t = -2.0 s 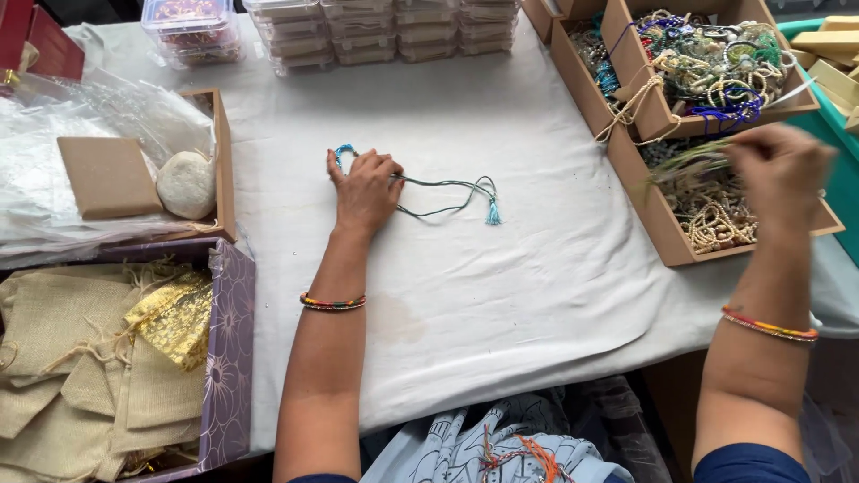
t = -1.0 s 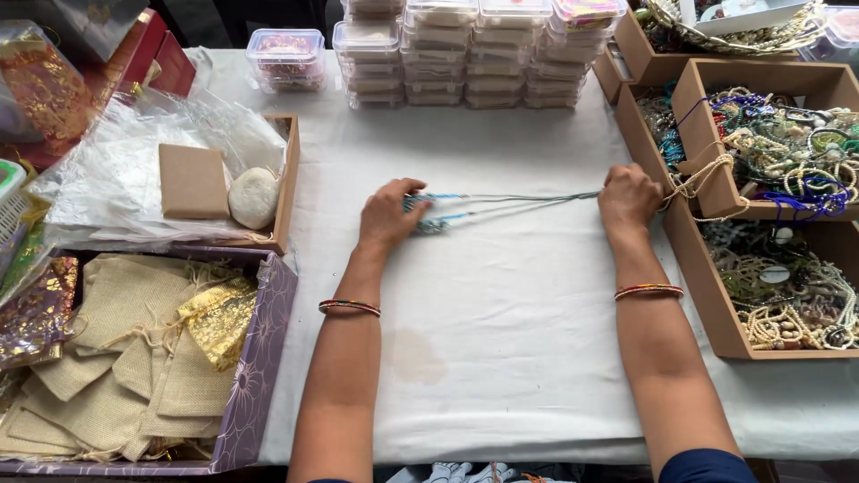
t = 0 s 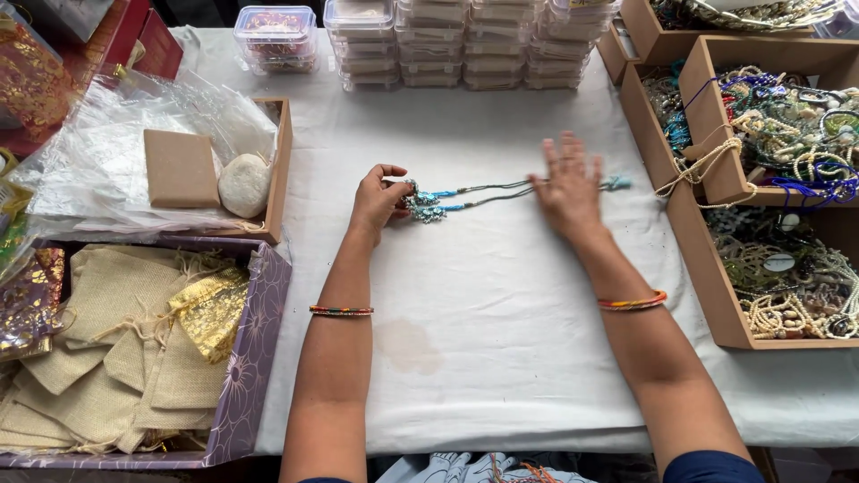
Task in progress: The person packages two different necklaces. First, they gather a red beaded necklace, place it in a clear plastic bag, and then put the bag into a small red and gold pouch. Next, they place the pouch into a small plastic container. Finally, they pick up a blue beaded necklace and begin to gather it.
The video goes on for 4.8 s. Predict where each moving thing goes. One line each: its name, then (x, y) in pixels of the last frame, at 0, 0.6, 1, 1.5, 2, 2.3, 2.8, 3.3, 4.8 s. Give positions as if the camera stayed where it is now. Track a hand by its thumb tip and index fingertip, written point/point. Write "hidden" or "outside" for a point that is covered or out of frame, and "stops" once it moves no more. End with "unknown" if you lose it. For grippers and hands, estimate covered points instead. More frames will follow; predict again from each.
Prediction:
blue beaded necklace with cord and tassel: (436, 204) (440, 198) (437, 195) (447, 193) (448, 192) (449, 193) (438, 211) (464, 182) (454, 203)
left hand: (409, 186)/(405, 172) (415, 185)/(415, 187) (409, 188)/(412, 160) (435, 194)/(423, 161) (439, 196)/(431, 166) (434, 196)/(433, 165) (398, 178)/(372, 179) (453, 215)/(444, 179) (435, 215)/(433, 206)
right hand: (526, 180)/(544, 142) (548, 171)/(563, 140) (560, 172)/(579, 143) (534, 177)/(556, 148) (480, 205)/(489, 164) (571, 171)/(584, 138) (508, 213)/(500, 213) (488, 209)/(478, 185) (477, 213)/(478, 198)

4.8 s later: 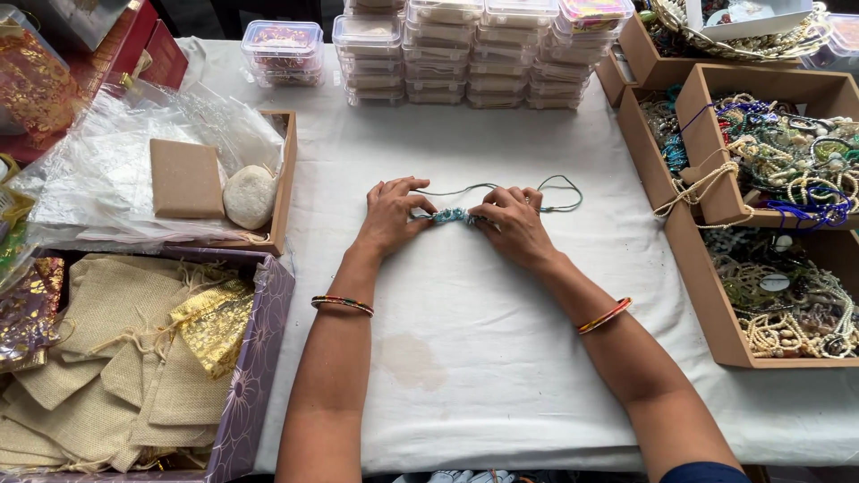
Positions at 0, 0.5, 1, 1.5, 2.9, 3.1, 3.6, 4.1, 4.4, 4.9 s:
blue beaded necklace with cord and tassel: (452, 215) (458, 216) (460, 212) (466, 229) (448, 219) (473, 219) (486, 215) (542, 202) (513, 224) (492, 229)
left hand: (434, 226)/(432, 218) (440, 206)/(436, 176) (447, 217)/(438, 208) (456, 237)/(446, 238) (493, 260)/(482, 250) (486, 265)/(479, 263) (481, 268)/(465, 262) (486, 262)/(479, 255) (499, 266)/(481, 257) (491, 252)/(467, 246)
right hand: (475, 225)/(476, 211) (474, 223)/(473, 185) (472, 229)/(478, 182) (467, 235)/(467, 192) (484, 221)/(471, 192) (497, 203)/(495, 182) (508, 200)/(504, 198) (485, 219)/(477, 190) (515, 197)/(524, 173) (488, 215)/(491, 186)

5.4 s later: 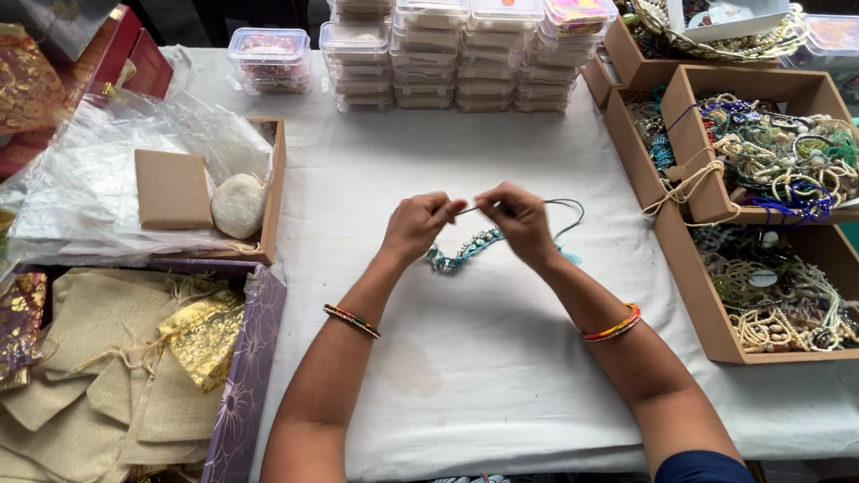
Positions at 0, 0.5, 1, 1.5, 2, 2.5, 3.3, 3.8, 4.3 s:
blue beaded necklace with cord and tassel: (467, 247) (458, 237) (470, 237) (472, 237) (472, 244) (471, 228) (466, 213) (467, 222) (462, 221)
left hand: (465, 203)/(451, 222) (456, 187)/(462, 200) (470, 196)/(471, 219) (464, 190)/(475, 215) (469, 190)/(481, 214) (460, 220)/(451, 217) (455, 212)/(457, 197) (469, 224)/(471, 224) (459, 229)/(460, 229)
right hand: (476, 211)/(473, 204) (467, 227)/(469, 222) (479, 218)/(481, 210) (487, 209)/(483, 212) (486, 207)/(485, 204) (471, 219)/(475, 206) (466, 229)/(471, 208) (479, 226)/(466, 198) (467, 232)/(461, 208)

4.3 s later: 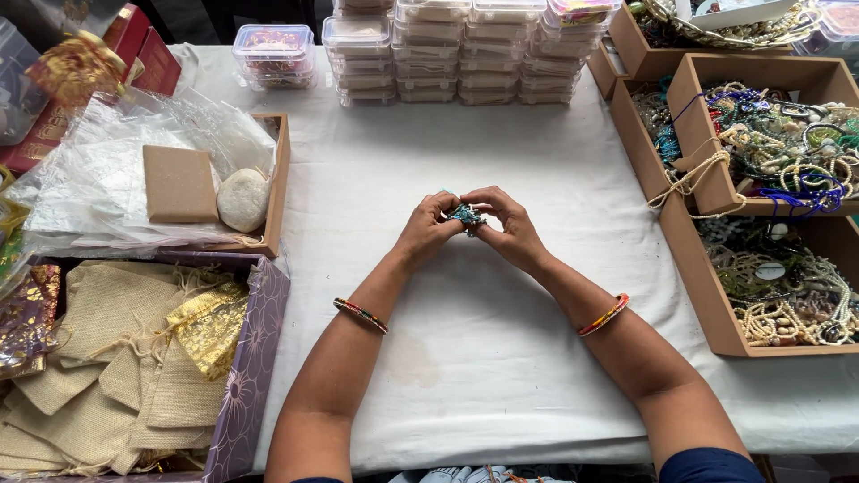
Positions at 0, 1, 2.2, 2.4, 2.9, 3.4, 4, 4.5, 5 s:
left hand: (462, 223)/(462, 222) (461, 208)/(462, 193) (463, 210)/(462, 202) (464, 208)/(461, 201) (465, 205)/(461, 202) (462, 205)/(462, 203) (461, 203)/(456, 202) (426, 146)/(418, 144) (216, 126)/(190, 120)
right hand: (469, 225)/(463, 202) (462, 224)/(466, 193) (476, 208)/(466, 199) (478, 207)/(466, 200) (473, 213)/(467, 194) (462, 220)/(464, 178) (472, 212)/(463, 198) stops

